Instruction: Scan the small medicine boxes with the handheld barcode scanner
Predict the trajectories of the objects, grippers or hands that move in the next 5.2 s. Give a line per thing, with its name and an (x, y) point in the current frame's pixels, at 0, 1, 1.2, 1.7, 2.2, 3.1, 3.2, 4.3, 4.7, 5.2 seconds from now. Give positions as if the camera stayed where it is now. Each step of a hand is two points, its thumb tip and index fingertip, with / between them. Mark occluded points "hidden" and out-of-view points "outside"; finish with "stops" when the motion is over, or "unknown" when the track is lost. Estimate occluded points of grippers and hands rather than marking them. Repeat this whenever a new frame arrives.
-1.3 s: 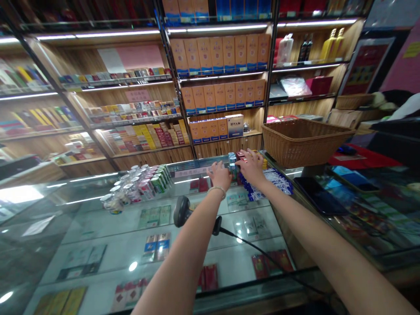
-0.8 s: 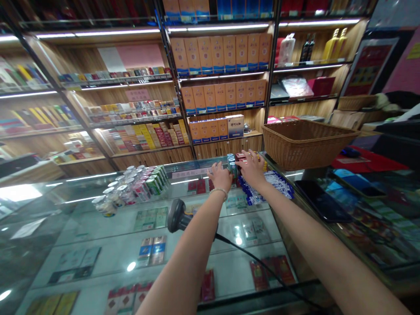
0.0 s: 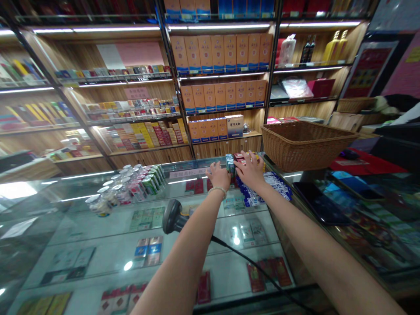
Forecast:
left hand: (230, 174)/(229, 174) (231, 178)/(218, 160) (230, 179)/(217, 160) (213, 165)/(201, 149) (171, 176)/(162, 158) (144, 198)/(134, 181) (143, 199)/(134, 182) (137, 203)/(128, 185) stops
right hand: (237, 168)/(234, 163) (232, 172)/(234, 155) (231, 173)/(234, 156) (220, 170)/(223, 153) (195, 177)/(199, 159) (190, 194)/(193, 178) (191, 195)/(194, 178) (152, 192)/(157, 176) (152, 195)/(151, 183) (152, 195)/(150, 186)

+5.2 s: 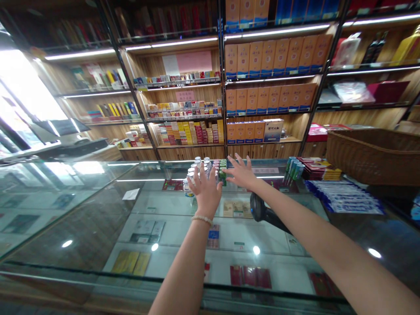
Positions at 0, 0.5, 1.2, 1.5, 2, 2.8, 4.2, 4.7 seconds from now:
black handheld barcode scanner: (268, 214) (268, 214) (268, 214) (268, 214) (268, 214) (268, 214) (269, 212) (276, 196)
slim green box: (222, 178) (223, 176) (227, 175) (231, 173) (244, 172) (245, 178) (244, 176) (242, 174)
left hand: (219, 184)/(214, 168) (219, 184)/(214, 168) (220, 184)/(214, 168) (226, 184)/(218, 169) (236, 185)/(231, 174) (239, 184)/(237, 179) (234, 182)/(233, 178) (231, 182)/(230, 177)
right hand: (226, 179)/(223, 172) (225, 180)/(226, 174) (229, 181)/(227, 174) (231, 175)/(234, 170) (246, 168)/(250, 171) (251, 173)/(253, 177) (261, 219)/(265, 206) (274, 205)/(271, 189)

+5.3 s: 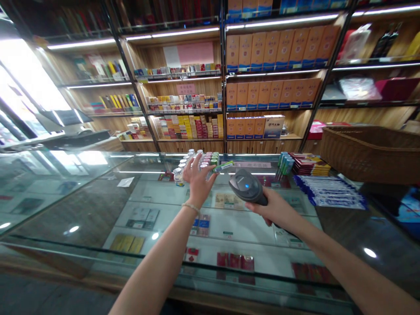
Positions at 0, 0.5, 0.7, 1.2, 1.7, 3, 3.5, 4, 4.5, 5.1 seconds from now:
black handheld barcode scanner: (253, 192) (251, 195) (251, 195) (250, 196) (249, 196) (244, 208) (250, 212) stops
slim green box: (224, 165) (224, 165) (224, 166) (224, 165) (224, 165) (224, 165) (228, 166) (230, 168) (243, 165) (261, 174)
left hand: (216, 173)/(213, 169) (216, 173)/(213, 168) (216, 173)/(214, 168) (215, 173)/(214, 168) (216, 173)/(214, 168) (216, 173)/(214, 168) (219, 173)/(218, 168) (223, 175)/(223, 170) (236, 170)/(234, 162) (258, 172)/(256, 170)
right hand: (244, 205)/(244, 197) (242, 209)/(242, 202) (242, 210)/(242, 203) (244, 211)/(241, 199) (249, 206)/(249, 193) (242, 217)/(244, 203) (248, 181)/(248, 182) unknown

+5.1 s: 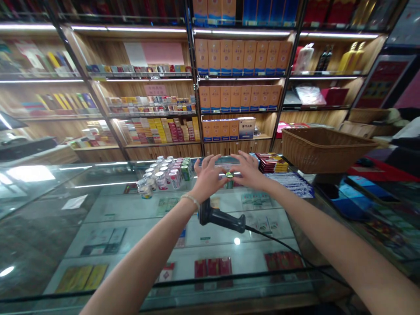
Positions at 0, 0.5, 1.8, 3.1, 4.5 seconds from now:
slim green box: (230, 179) (239, 174) (242, 161) (245, 159) (242, 166)
left hand: (226, 178)/(225, 176) (236, 171)/(236, 169) (241, 158)/(241, 157) (243, 156)/(243, 154) (231, 155)/(226, 142)
right hand: (232, 178)/(229, 175) (242, 170)/(240, 168) (246, 163)/(244, 156) (248, 159)/(248, 149) (238, 153)/(240, 141)

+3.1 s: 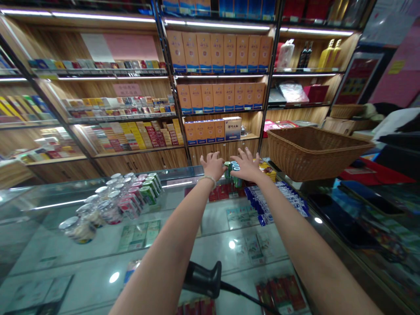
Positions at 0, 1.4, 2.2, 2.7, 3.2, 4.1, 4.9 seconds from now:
slim green box: (228, 171) (222, 181) stops
left hand: (225, 167)/(225, 164) (208, 169)/(202, 153) (142, 206)/(140, 188) unknown
right hand: (230, 172)/(230, 158) (216, 167)/(219, 151) (191, 195)/(195, 175) (190, 203)/(193, 184) (169, 201)/(172, 185) (149, 206)/(147, 192) (148, 202)/(155, 195)

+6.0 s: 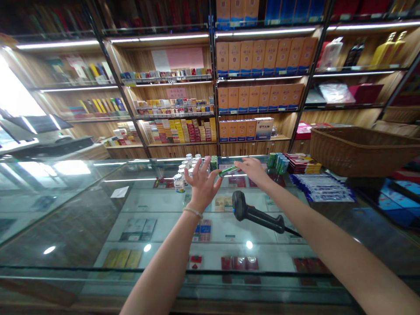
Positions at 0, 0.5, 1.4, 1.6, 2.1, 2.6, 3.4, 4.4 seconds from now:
black handheld barcode scanner: (254, 214) (254, 214) (254, 214) (254, 214) (250, 211) (249, 205) (247, 201) (249, 198)
slim green box: (228, 171) (232, 173) (234, 177) (234, 175) (232, 175) (230, 174) stops
right hand: (235, 161)/(237, 172) (240, 175)/(240, 167) (242, 179)/(240, 171) (241, 196)/(243, 174) (244, 220)/(246, 195) (252, 214)/(248, 199) (246, 215)/(240, 203) (247, 212)/(245, 199)

